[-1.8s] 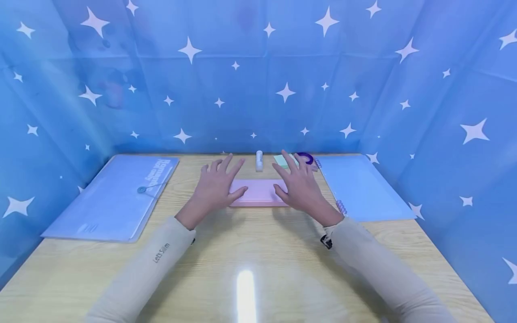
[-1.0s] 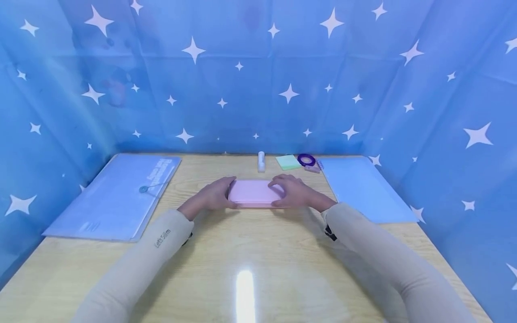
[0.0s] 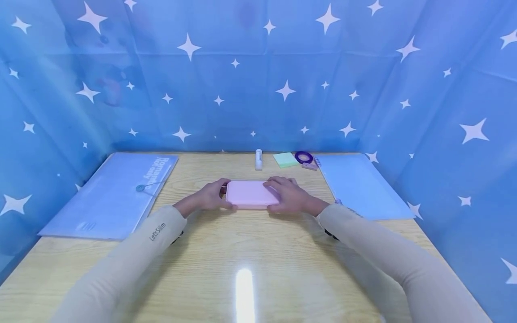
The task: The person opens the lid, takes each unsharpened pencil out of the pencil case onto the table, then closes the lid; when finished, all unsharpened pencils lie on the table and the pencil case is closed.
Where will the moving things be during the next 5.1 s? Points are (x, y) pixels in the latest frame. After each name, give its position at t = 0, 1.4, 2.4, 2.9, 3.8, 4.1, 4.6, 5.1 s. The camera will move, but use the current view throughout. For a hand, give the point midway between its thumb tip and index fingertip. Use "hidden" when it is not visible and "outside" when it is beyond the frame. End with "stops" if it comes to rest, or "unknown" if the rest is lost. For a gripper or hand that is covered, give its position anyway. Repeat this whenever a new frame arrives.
right hand: (272, 196) (272, 197) (276, 175) (285, 162) (292, 168) (288, 180) (284, 191) (283, 193)

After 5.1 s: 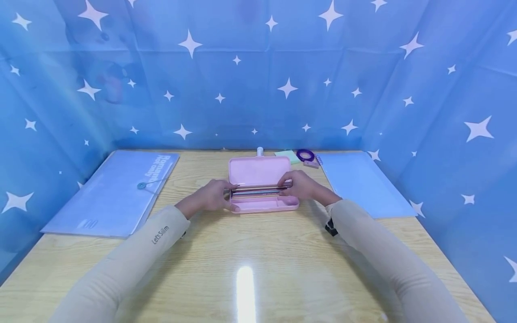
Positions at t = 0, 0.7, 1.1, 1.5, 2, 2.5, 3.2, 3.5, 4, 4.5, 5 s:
teal striped pencil: hidden hidden hidden (260, 192) (264, 194) (272, 211) (266, 226) (267, 226) (271, 222) stops
right hand: (285, 191) (284, 192) (285, 192) (285, 191) (293, 193) (300, 210) (293, 227) (294, 226) (297, 224) (299, 223) (296, 199)

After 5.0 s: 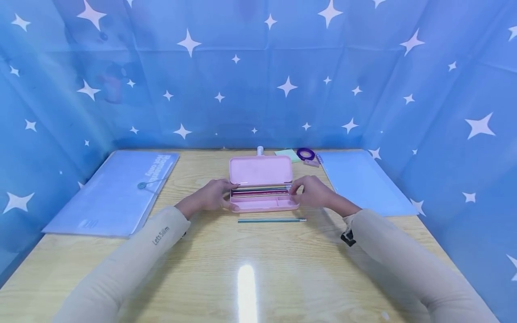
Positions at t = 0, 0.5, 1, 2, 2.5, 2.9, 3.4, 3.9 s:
red striped pencil: hidden hidden (265, 193) (278, 208) (276, 217) (274, 217) stops
right hand: (296, 198) (294, 193) (295, 195) (315, 207) (312, 215) (309, 216) stops

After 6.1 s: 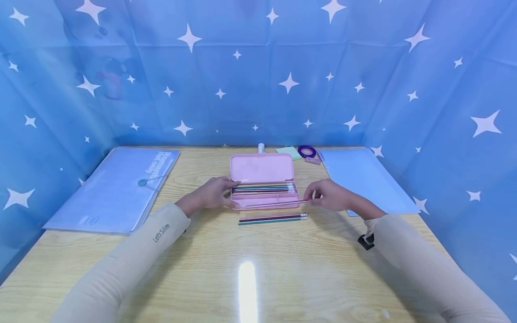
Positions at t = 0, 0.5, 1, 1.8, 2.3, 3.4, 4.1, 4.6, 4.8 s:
pink striped pencil: (277, 203) (276, 222) stops
yellow striped pencil: hidden hidden hidden hidden hidden (273, 193) (280, 221) (277, 225) (276, 224)
right hand: (312, 202) (312, 221) (311, 222) (308, 215) (298, 193) (304, 193) (320, 219) (314, 225) (314, 224)

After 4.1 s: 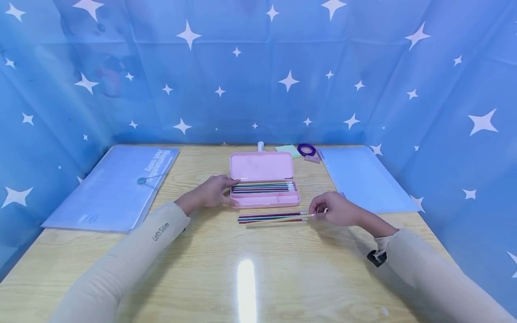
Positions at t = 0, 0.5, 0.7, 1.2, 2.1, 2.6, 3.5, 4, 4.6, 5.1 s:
red striped pencil: hidden hidden hidden hidden hidden hidden (267, 191) (274, 194) (277, 224) (275, 225)
right hand: (319, 218) (313, 223) (313, 223) (313, 222) (294, 192) (293, 192) (294, 192) (306, 196) (316, 223) (313, 225)

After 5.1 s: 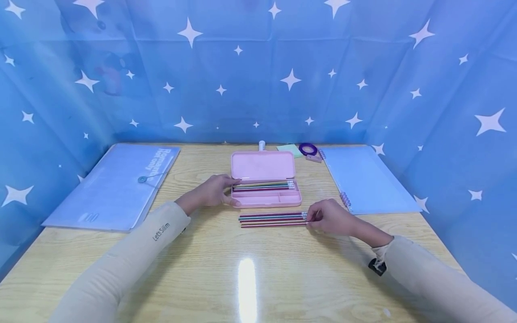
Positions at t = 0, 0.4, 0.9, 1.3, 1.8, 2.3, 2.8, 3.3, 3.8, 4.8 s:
green striped pencil: hidden hidden hidden hidden hidden hidden (265, 188) (267, 189) (273, 194) (279, 228)
right hand: (315, 226) (314, 226) (313, 222) (301, 199) (291, 184) (291, 185) (291, 187) (293, 187) (304, 193) (313, 227)

